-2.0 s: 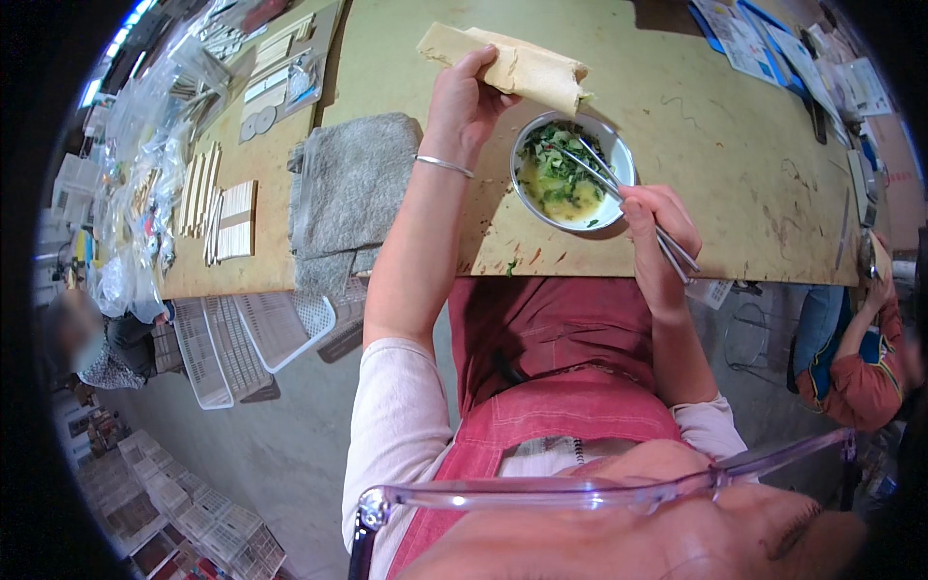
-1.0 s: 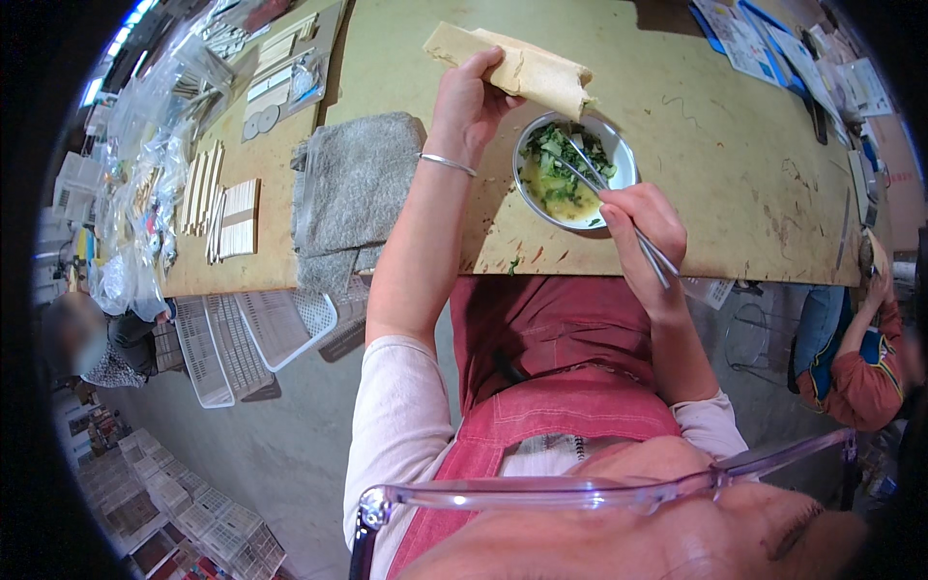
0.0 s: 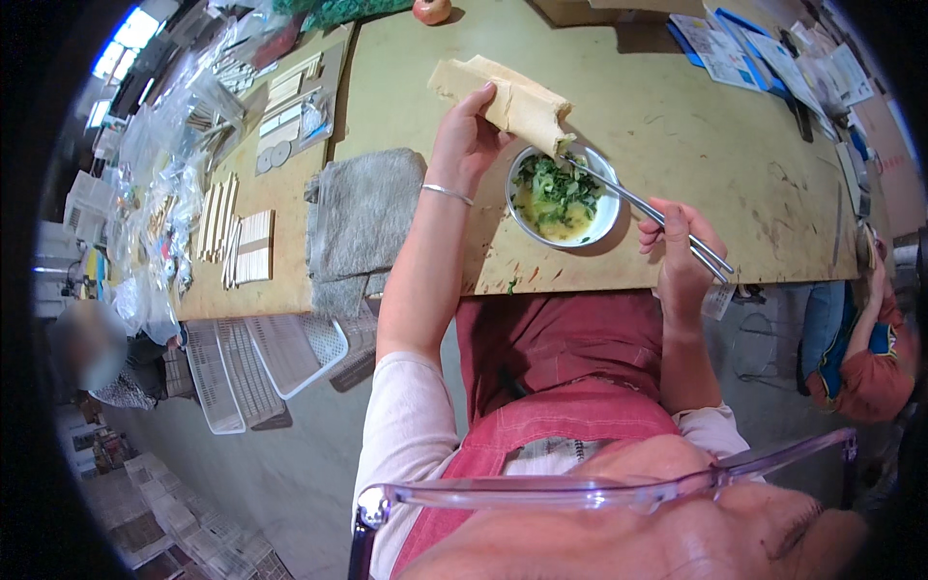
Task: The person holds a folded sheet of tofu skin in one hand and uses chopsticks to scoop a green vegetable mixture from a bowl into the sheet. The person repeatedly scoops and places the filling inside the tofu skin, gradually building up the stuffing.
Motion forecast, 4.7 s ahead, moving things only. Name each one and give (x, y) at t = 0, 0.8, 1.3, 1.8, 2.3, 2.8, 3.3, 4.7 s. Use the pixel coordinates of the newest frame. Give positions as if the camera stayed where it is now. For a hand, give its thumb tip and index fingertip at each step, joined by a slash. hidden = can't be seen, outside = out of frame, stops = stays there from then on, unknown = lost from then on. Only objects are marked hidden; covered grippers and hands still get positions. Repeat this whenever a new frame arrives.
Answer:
pair of metal chopsticks: (651, 216) (691, 205) (671, 181) (665, 198) (651, 194) (652, 187) (639, 210) (649, 212)
right hand: (671, 205)/(654, 201) (744, 213)/(709, 205) (725, 189)/(689, 181) (700, 202)/(677, 191) (694, 198)/(661, 188) (699, 188)/(665, 184) (664, 205)/(640, 194) (663, 228)/(657, 210)

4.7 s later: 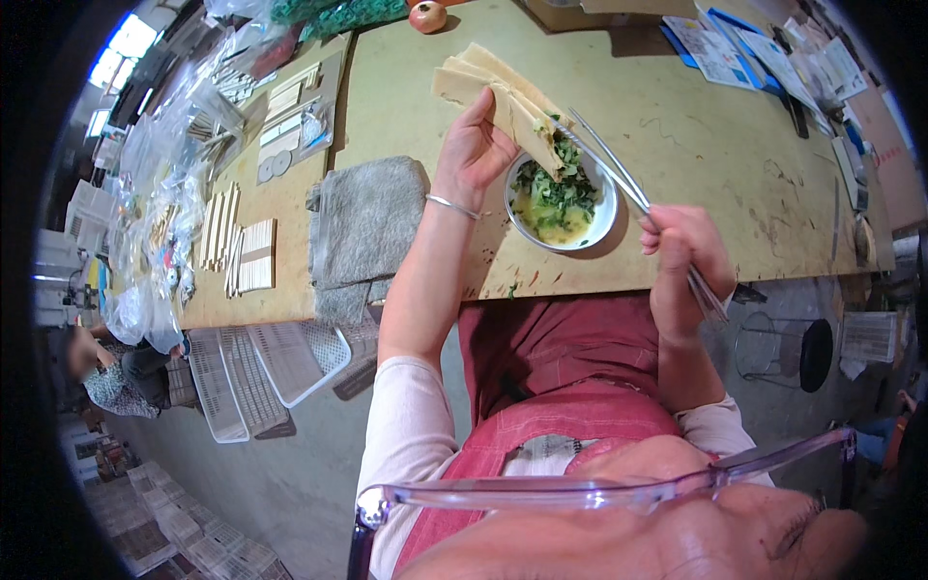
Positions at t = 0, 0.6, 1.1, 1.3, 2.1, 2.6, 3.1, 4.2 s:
folded tofu skin sheet: (508, 104) (506, 102) (493, 101) (488, 97) (481, 94) (474, 96) (484, 93) (502, 103)
pair of metal chopsticks: (645, 212) (637, 214) (629, 220) (648, 229) (669, 251) (663, 251) (668, 245) (631, 223)
left hand: (481, 91)/(504, 80) (481, 92)/(504, 83) (473, 95)/(501, 85) (466, 94)/(492, 83) (461, 91)/(488, 80) (457, 90)/(481, 79) (463, 92)/(490, 82) (478, 92)/(502, 84)
right hand: (659, 227)/(653, 210) (649, 214)/(639, 199) (613, 222)/(629, 204) (625, 227)/(643, 212) (661, 239)/(658, 236) (657, 238)/(652, 231) (665, 237)/(660, 230) (651, 231)/(640, 215)

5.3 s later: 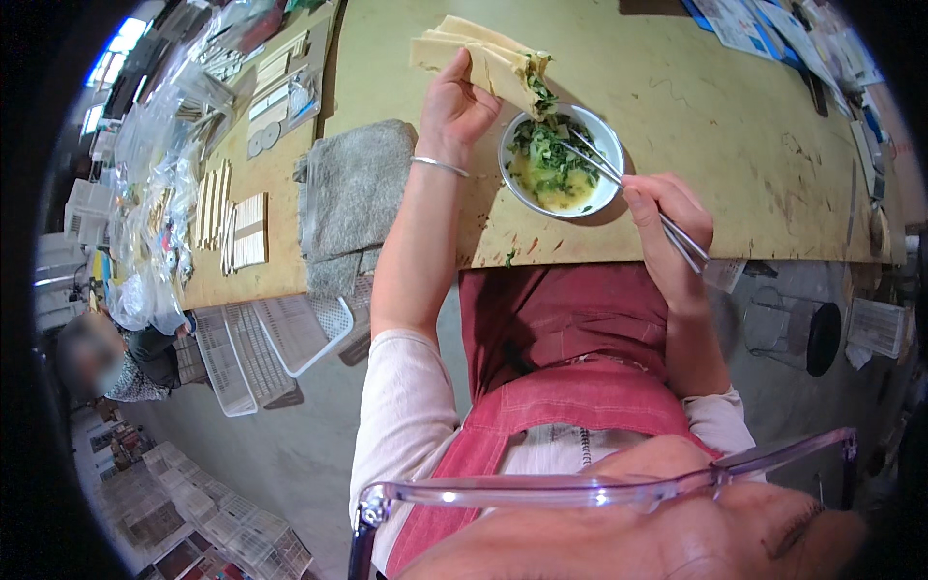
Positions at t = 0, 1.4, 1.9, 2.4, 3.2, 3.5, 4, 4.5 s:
pair of metal chopsticks: (634, 196) (725, 383) (664, 214) (660, 195) (644, 191) (638, 188) (644, 194) (626, 202)
right hand: (633, 190)/(633, 185) (807, 267)/(760, 309) (648, 189)/(653, 197) (639, 178)/(645, 181) (629, 179)/(634, 180) (629, 181)/(631, 181) (630, 187)/(633, 181) (612, 194)/(614, 190)

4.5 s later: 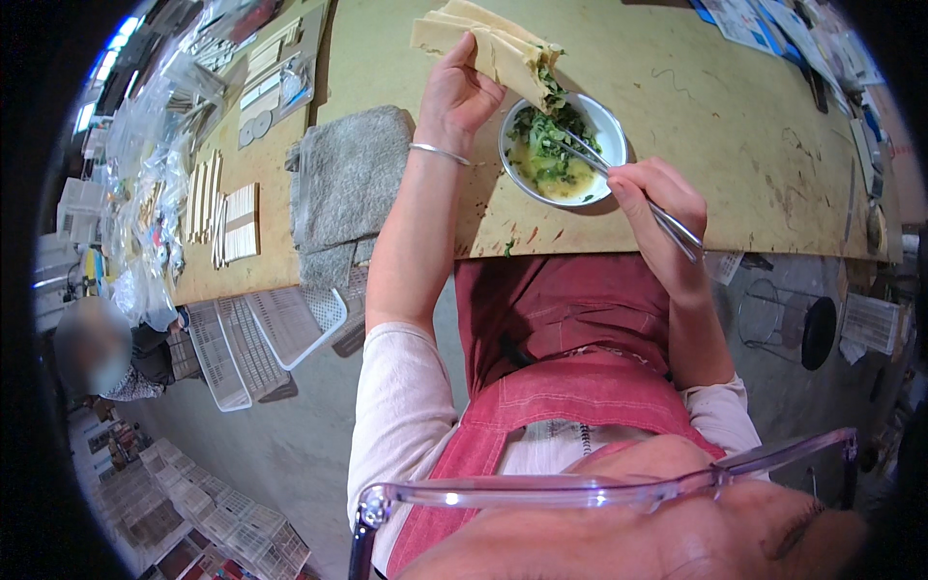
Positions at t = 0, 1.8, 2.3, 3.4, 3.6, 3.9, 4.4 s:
pair of metal chopsticks: (631, 193) (647, 187) (640, 198) (659, 199) (654, 189) (659, 184) (650, 194)
right hand: (617, 184)/(619, 181) (658, 180)/(644, 178) (645, 183)/(630, 178) (658, 199)/(658, 191) (656, 188)/(651, 181) (674, 173)/(654, 171) (657, 187)/(643, 178)

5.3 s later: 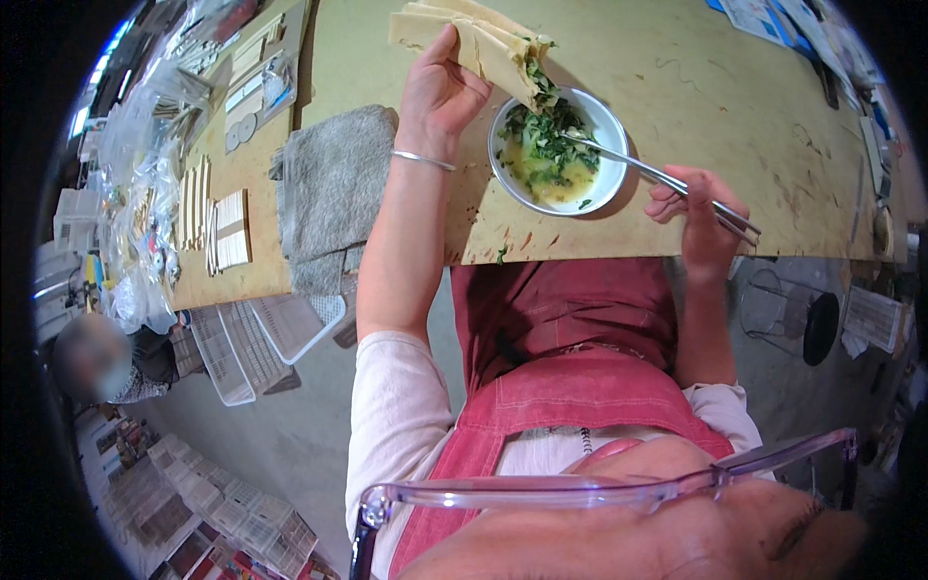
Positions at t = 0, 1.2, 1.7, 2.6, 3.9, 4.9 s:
pair of metal chopsticks: (670, 184) (694, 237) (643, 183) (665, 197) (670, 227) (650, 209)
right hand: (695, 173)/(668, 169) (775, 157)/(737, 187) (634, 164)/(625, 164) (671, 181)/(656, 179) (662, 212)/(661, 217) (637, 198)/(639, 193)

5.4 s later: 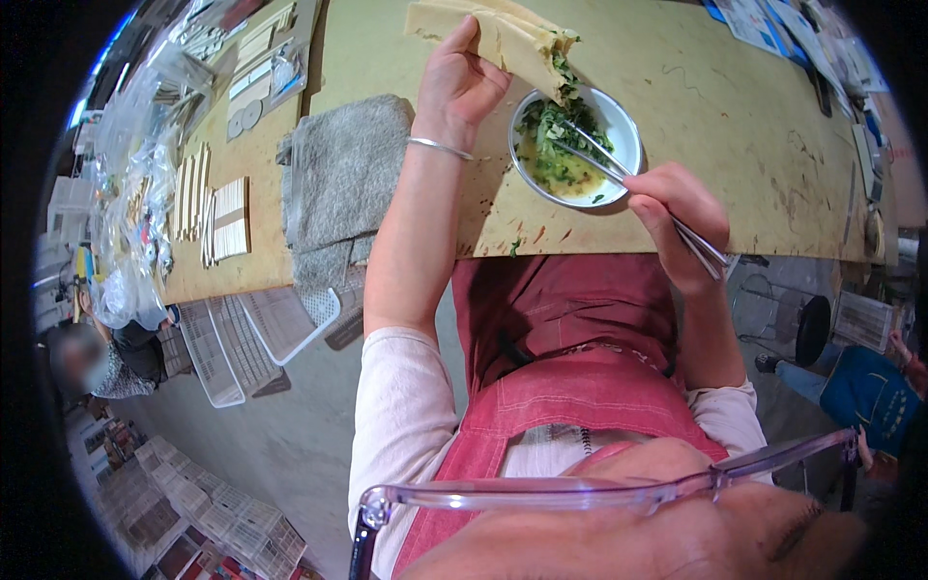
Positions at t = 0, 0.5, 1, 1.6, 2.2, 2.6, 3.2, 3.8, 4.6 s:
folded tofu skin sheet: (500, 39) (500, 41) (500, 42) (500, 42) (499, 43) (496, 49) (487, 63) (483, 67) (500, 47)
pair of metal chopsticks: (642, 193) (634, 189) (627, 185) (631, 193) (659, 176) (672, 153) (695, 201) (723, 176) (643, 78)
left hand: (457, 29)/(483, 16) (463, 21)/(486, 12) (465, 22)/(488, 14) (459, 30)/(485, 20) (456, 33)/(481, 21) (460, 27)/(483, 18) (446, 41)/(477, 28) (439, 45)/(473, 30) (471, 30)/(493, 26)
right hand: (636, 198)/(633, 184) (621, 178)/(619, 175) (618, 182)/(618, 175) (617, 183)/(616, 176) (673, 163)/(655, 160) (725, 142)/(691, 147) (747, 114)/(724, 142) (741, 95)/(730, 128) (706, 78)/(683, 81)

